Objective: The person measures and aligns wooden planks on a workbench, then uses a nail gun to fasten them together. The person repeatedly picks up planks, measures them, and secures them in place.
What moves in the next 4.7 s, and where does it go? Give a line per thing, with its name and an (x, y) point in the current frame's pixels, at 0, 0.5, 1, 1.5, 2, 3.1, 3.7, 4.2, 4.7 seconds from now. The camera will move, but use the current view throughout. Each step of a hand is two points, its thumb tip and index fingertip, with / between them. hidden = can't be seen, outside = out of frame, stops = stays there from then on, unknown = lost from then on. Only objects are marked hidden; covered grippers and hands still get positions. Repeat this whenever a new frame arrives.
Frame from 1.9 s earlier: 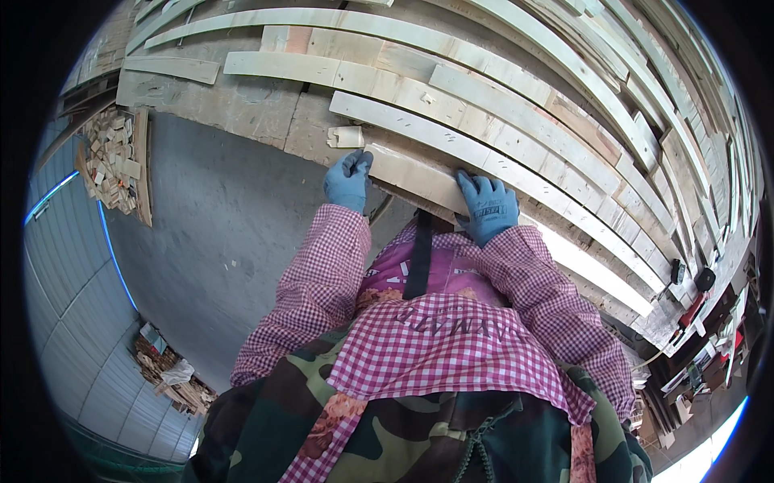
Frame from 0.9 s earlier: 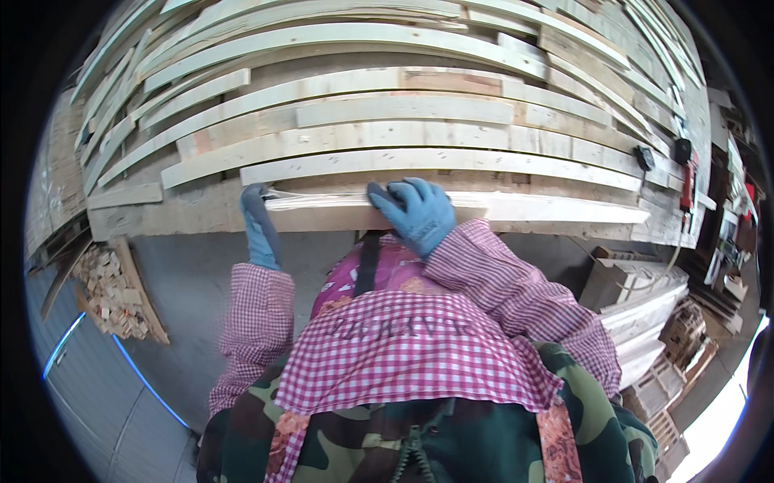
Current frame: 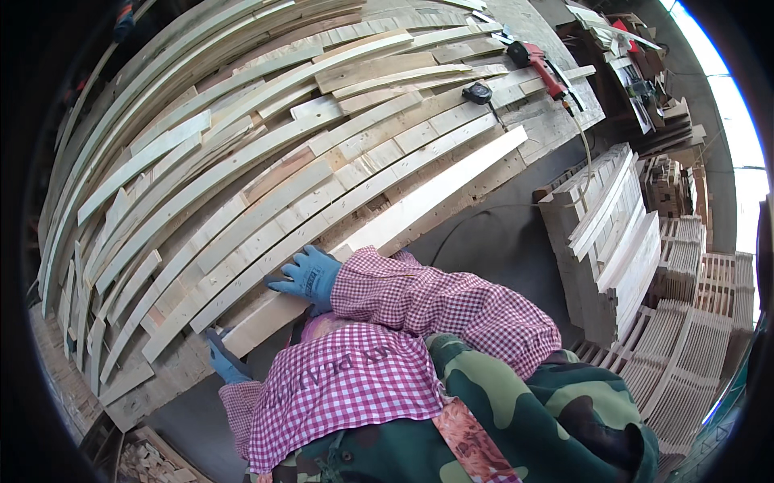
stack of long pale planks: (369, 238) (385, 224) (364, 240) (364, 240) (364, 240) (359, 241) (377, 243) stops
short wooden plank: (269, 316) (296, 279) (320, 203) stops
black tape measure: (478, 93) (478, 93) (457, 87) (449, 93) (383, 261) (403, 208) (527, 127) stops
left hand: (207, 330)/(225, 328) (217, 327)/(228, 328) (259, 367)/(247, 367) (363, 270)/(362, 264) (371, 256)/(371, 261) (372, 281)/(337, 269) (357, 302)/(320, 281) (347, 304)/(310, 290) (342, 303)/(310, 289)
right hand: (311, 302)/(274, 282) (351, 261)/(329, 234) (449, 113)/(440, 81) (445, 97)/(436, 88) (408, 281)/(358, 254) (413, 228)/(397, 206) (529, 141)/(515, 124) stops

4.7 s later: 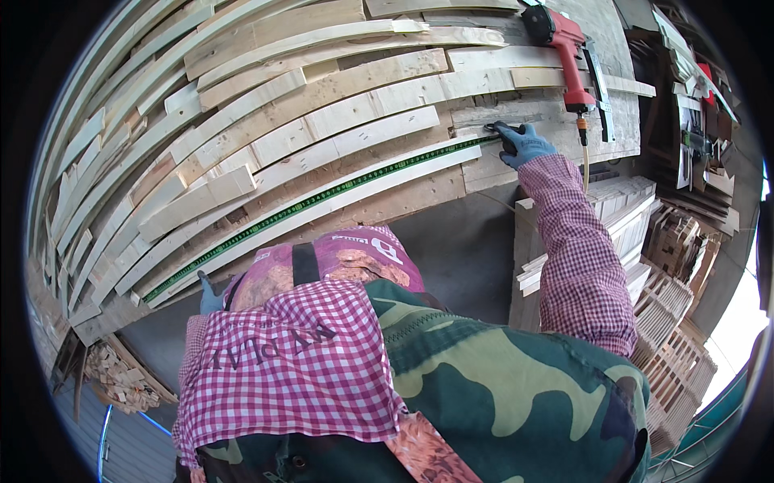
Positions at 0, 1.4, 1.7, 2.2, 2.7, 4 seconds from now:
black tape measure: (512, 139) (317, 185) (269, 184) (332, 98) stops
left hand: (229, 285)/(205, 264) (164, 270)/(169, 264) (155, 294)/(150, 281) (185, 283)/(184, 271) (219, 302)/(206, 291) (104, 295)/(112, 312)
right hand: (504, 158)/(498, 126) (330, 213)/(311, 163) (281, 206)/(274, 145) (333, 124)/(324, 82) (268, 177)/(249, 141) (165, 212)/(157, 177)

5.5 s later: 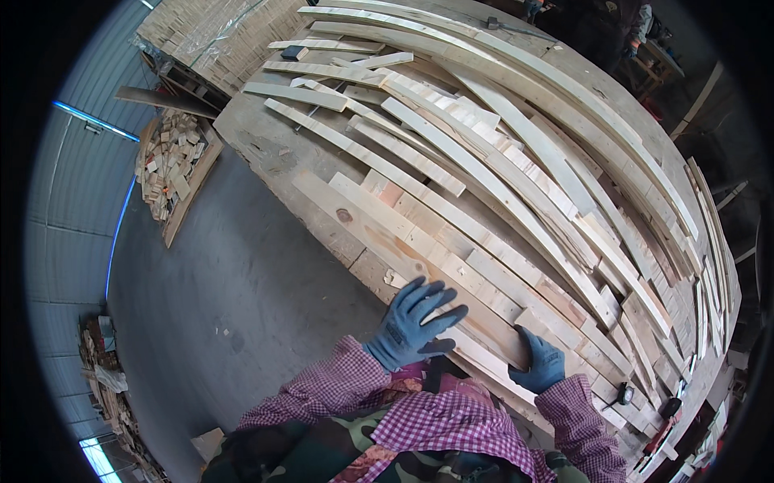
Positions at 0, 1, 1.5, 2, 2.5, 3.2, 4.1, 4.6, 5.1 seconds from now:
knotty wooden plank: (405, 263) (539, 396) (490, 254) (467, 226) stops
long pale wooden plank: (294, 94) (294, 94) (294, 94) (294, 94) (289, 91) (369, 184) (536, 428) (564, 416) (573, 418)
left hand: (456, 341)/(464, 309) (530, 405)/(556, 381) (440, 312)/(418, 285) (325, 210)/(304, 198) (336, 215)/(311, 200) (324, 199)/(330, 201) (488, 371)/(481, 366) (514, 392)/(516, 390) (558, 425)/(568, 408)
right hand: (511, 370)/(521, 328) (591, 439)/(614, 419) (574, 349)/(593, 324) (466, 185)/(461, 152) (350, 115)/(345, 91) (504, 310)/(489, 290) (582, 468)/(585, 465) (603, 438)/(609, 433) (595, 438)/(600, 433)

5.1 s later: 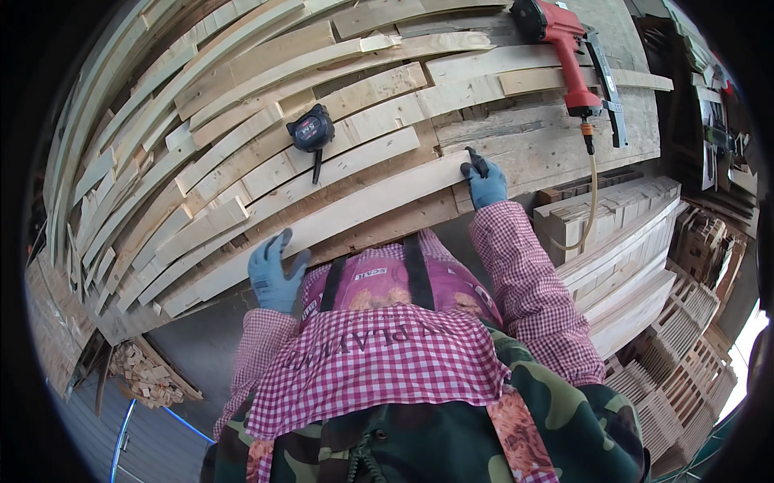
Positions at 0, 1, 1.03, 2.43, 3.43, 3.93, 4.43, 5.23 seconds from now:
stack of long pale planks: (312, 232) (321, 237) (322, 234) (307, 241) (304, 229) (311, 215) stops
black tape measure: (311, 128) (311, 128) (311, 128) (346, 120) (473, 275) (448, 259) (446, 260) (350, 80)
long pale wooden plank: (333, 219) (335, 233) (336, 231) (306, 249) (331, 235) (339, 221) (340, 219) (345, 217)
left hand: (308, 256)/(287, 233) (361, 239)/(341, 209) (362, 240)/(343, 211) (361, 228)/(339, 197) (381, 222)/(359, 186) (374, 209)/(358, 183) stops
right hand: (467, 169)/(472, 153) (459, 189)/(468, 161) (461, 191)/(470, 162) (341, 167)/(336, 102) (458, 291)/(462, 251) (432, 273)/(445, 237) (431, 273)/(444, 238) (427, 155)/(442, 111)

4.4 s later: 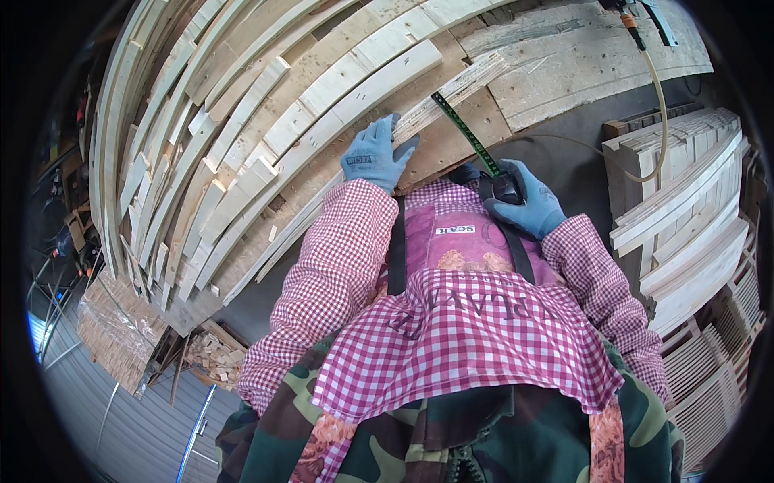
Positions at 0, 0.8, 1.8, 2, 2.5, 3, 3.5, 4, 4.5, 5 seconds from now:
stack of long pale planks: (357, 167) (356, 170) (318, 207) (332, 203) (340, 195) (347, 199) (342, 198) (343, 192) (329, 200) (312, 213)
black tape measure: (507, 190) (343, 13) stops
long pale wooden plank: (375, 157) (381, 154) (348, 182) (358, 183) (365, 179) (377, 183) (370, 179) (366, 174) (356, 180) (342, 187)
red nail gun: outside outside outside outside outside outside (633, 37) (593, 115) (587, 126) (476, 145)
left hand: (414, 143)/(391, 118) (413, 143)/(392, 118) (431, 152)/(414, 118) (422, 165)/(402, 124) (415, 175)/(396, 129) (417, 188)/(399, 140) (413, 177)/(398, 133) (414, 168)/(398, 124) (421, 161)/(399, 117) (316, 232)/(285, 203)
right hand: (490, 207)/(501, 165) (451, 63)/(446, 7) (511, 74)/(518, 41) (512, 59)/(523, 10) unknown

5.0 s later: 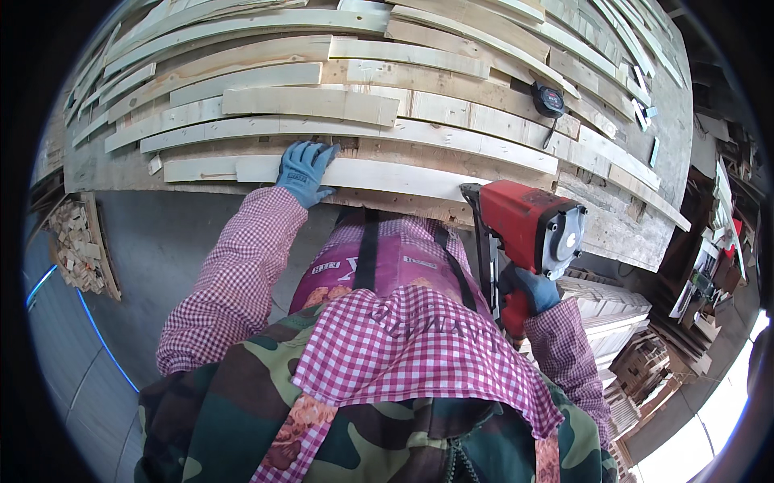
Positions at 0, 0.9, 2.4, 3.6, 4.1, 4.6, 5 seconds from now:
stack of long pale planks: (345, 174) (345, 174) (371, 163) (394, 168) (410, 173) (415, 187) (415, 187)
long pale wooden plank: (393, 178) (395, 178) (466, 182) (467, 177) (469, 181) (513, 196) (513, 196)
red nail gun: (526, 233) (521, 240) (406, 194) (460, 242) (569, 219) (583, 144) (586, 153)
left hand: (327, 193)/(333, 145) (336, 191)/(340, 145) (319, 180)/(311, 134) (309, 180)/(311, 146) (294, 179)/(285, 142) (338, 155)/(306, 126) (354, 128)/(285, 129)
right hand: (511, 275)/(508, 268) (509, 290)/(505, 290) (414, 253)/(413, 238) (444, 278)/(457, 256) (552, 254)/(566, 234) (569, 174)/(594, 150) (635, 118)/(644, 110)

